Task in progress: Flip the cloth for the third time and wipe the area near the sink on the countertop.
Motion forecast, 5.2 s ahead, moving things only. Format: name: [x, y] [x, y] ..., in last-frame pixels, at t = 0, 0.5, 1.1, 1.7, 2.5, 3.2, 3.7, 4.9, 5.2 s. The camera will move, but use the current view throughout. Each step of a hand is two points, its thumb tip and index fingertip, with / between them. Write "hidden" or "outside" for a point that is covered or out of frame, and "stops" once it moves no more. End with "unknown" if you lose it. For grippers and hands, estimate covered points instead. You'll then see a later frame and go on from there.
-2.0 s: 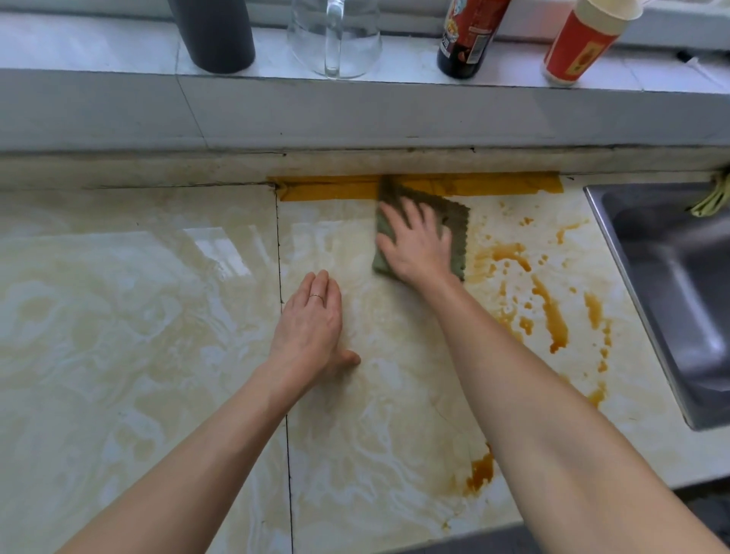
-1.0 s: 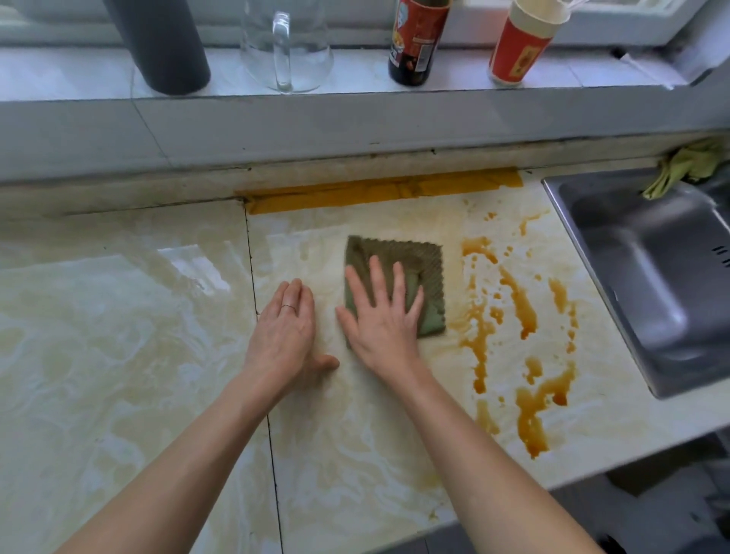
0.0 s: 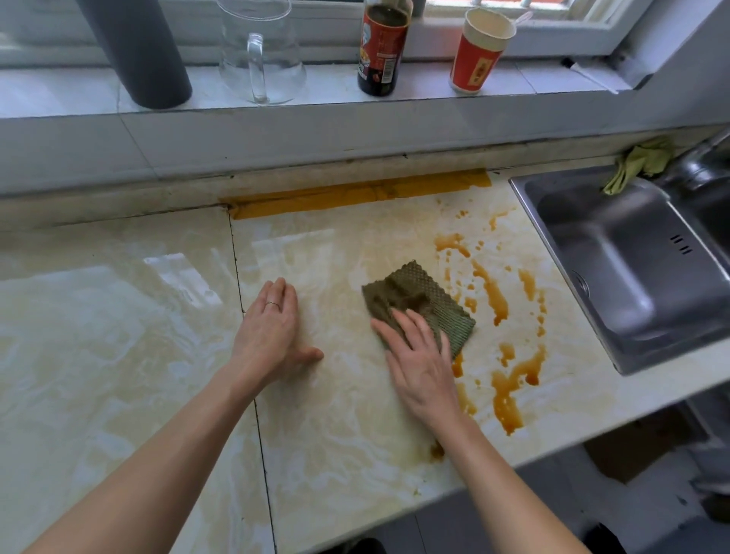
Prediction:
dark olive-green cloth with scalloped edges: [417, 311] [374, 326] [385, 345] [386, 369] [418, 403] [426, 439] [454, 408] [438, 406] [474, 384]
left hand: [329, 347]/[289, 274] [329, 348]/[290, 275] [331, 349]/[288, 276] [310, 377]/[317, 323] [303, 419]/[307, 360] [357, 426]/[359, 367] stops
right hand: [391, 348]/[380, 320] [376, 347]/[358, 298] [358, 379]/[362, 337] [375, 398]/[370, 358] [420, 435]/[410, 396] [425, 475]/[411, 431] [449, 438]/[436, 396] [439, 431]/[420, 397] [466, 405]/[446, 356]

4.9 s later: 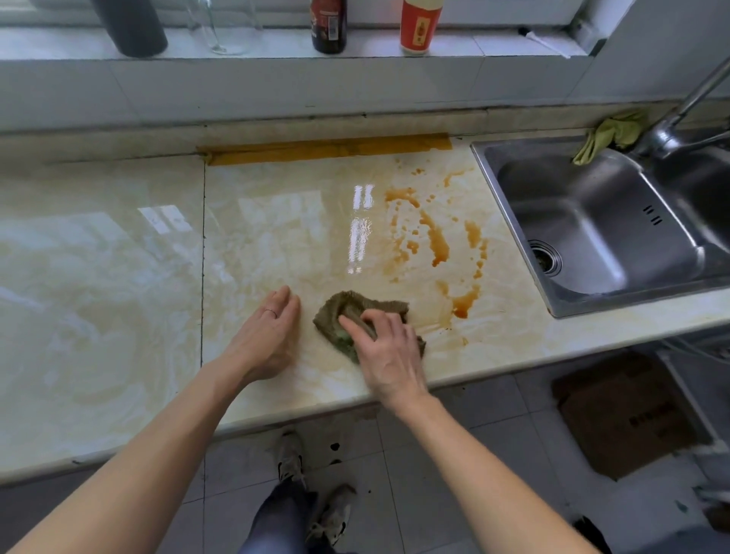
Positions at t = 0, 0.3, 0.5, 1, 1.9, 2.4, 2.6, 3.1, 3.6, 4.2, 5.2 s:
dark olive-green cloth with scalloped edges: [366, 328] [399, 308] [370, 308] [381, 275] [375, 241] [380, 215] [371, 232] [355, 212] [362, 190] [391, 174] [434, 162]
left hand: [283, 333]/[293, 284] [283, 335]/[292, 285] [288, 325]/[296, 284] [292, 274]/[304, 242] [303, 256]/[309, 217] [298, 248]/[309, 204] [302, 242]/[309, 194] [310, 211]/[309, 175] [354, 217]/[318, 178] [363, 215]/[321, 198] [378, 211]/[348, 174]
right hand: [367, 351]/[349, 316] [391, 328]/[373, 281] [371, 326]/[342, 298] [376, 291]/[351, 256] [351, 251]/[351, 222] [357, 220]/[355, 196] [346, 246]/[338, 219] [327, 226]/[317, 197] [342, 200]/[333, 173] [374, 180]/[370, 155] [414, 167]/[413, 142]

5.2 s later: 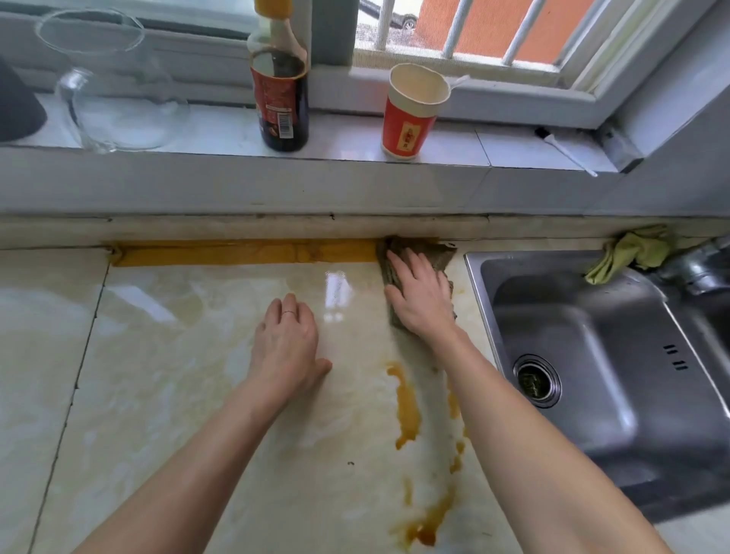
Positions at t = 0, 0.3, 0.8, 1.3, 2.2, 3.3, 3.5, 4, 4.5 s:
dark olive-green cloth with scalloped edges: [416, 280] [378, 299] [377, 301] [370, 331] [348, 409] [376, 471] [344, 513] [379, 521] [416, 524]
left hand: [333, 355]/[301, 295] [333, 354]/[302, 295] [334, 353]/[303, 294] [305, 353]/[296, 303] [268, 398]/[269, 348] [270, 488]/[279, 419] [268, 495]/[278, 426] stops
right hand: [390, 283]/[394, 249] [352, 310]/[349, 271] [351, 314]/[347, 273] [350, 344]/[344, 301] [332, 448]/[312, 395] [349, 490]/[345, 431] [320, 553]/[303, 489] outside/[343, 494] [394, 547]/[383, 484]

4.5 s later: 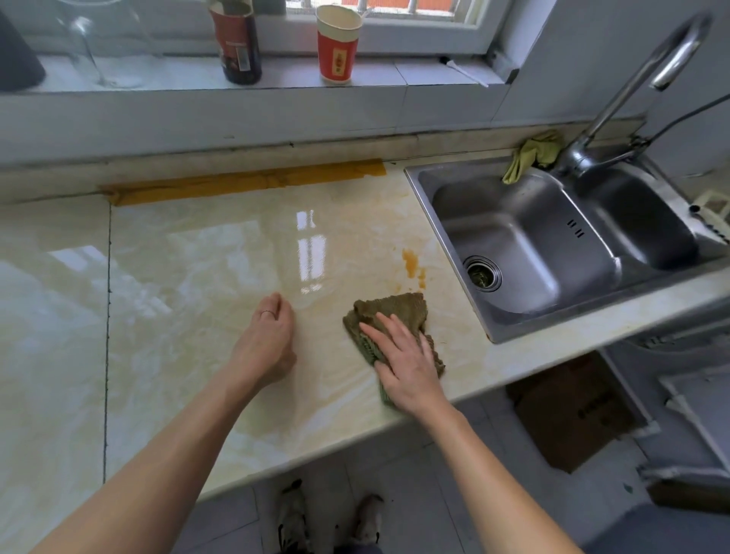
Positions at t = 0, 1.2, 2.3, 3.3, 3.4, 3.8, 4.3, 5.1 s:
dark olive-green cloth with scalloped edges: [392, 339] [398, 345] [406, 321] [402, 248] [396, 249] [383, 236] [388, 196] [413, 265]
left hand: [279, 337]/[279, 294] [320, 341]/[319, 297] [330, 335]/[323, 302] [338, 287]/[330, 248] [340, 286]/[331, 250] [343, 269]/[338, 230] stops
right hand: [380, 360]/[364, 318] [400, 380]/[370, 349] [395, 352]/[373, 316] [388, 261]/[374, 229] [379, 263]/[366, 230] [370, 249]/[355, 219] [375, 204]/[364, 178] [397, 280]/[389, 245]

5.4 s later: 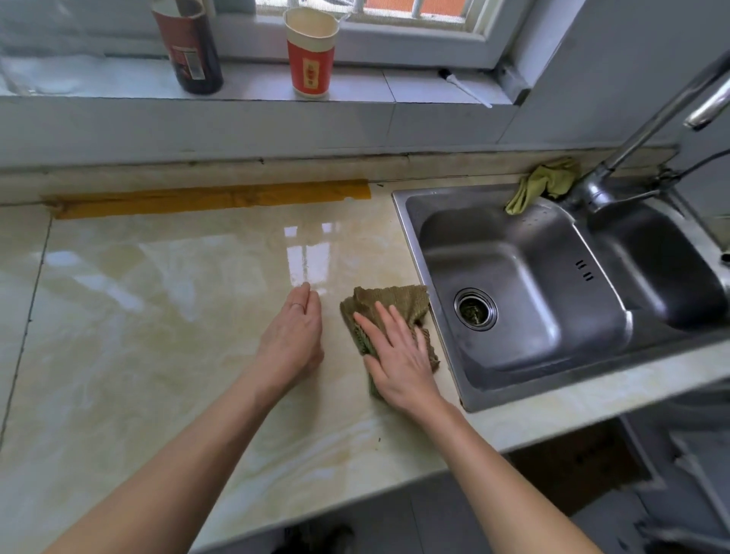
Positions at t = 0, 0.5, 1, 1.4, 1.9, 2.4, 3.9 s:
dark olive-green cloth with scalloped edges: [388, 332] [403, 362] [393, 401] [406, 429] [451, 441] [474, 432] [539, 294]
left hand: [309, 324]/[311, 275] [331, 360]/[331, 316] [321, 406]/[323, 356] [347, 425]/[345, 396] [348, 432]/[353, 398] [410, 427]/[408, 368] [537, 292]/[524, 280]
right hand: [368, 351]/[359, 308] [391, 385]/[377, 340] [378, 451]/[351, 390] [407, 479]/[363, 434] [467, 466]/[440, 436] [498, 449]/[472, 412] [591, 284]/[572, 283]

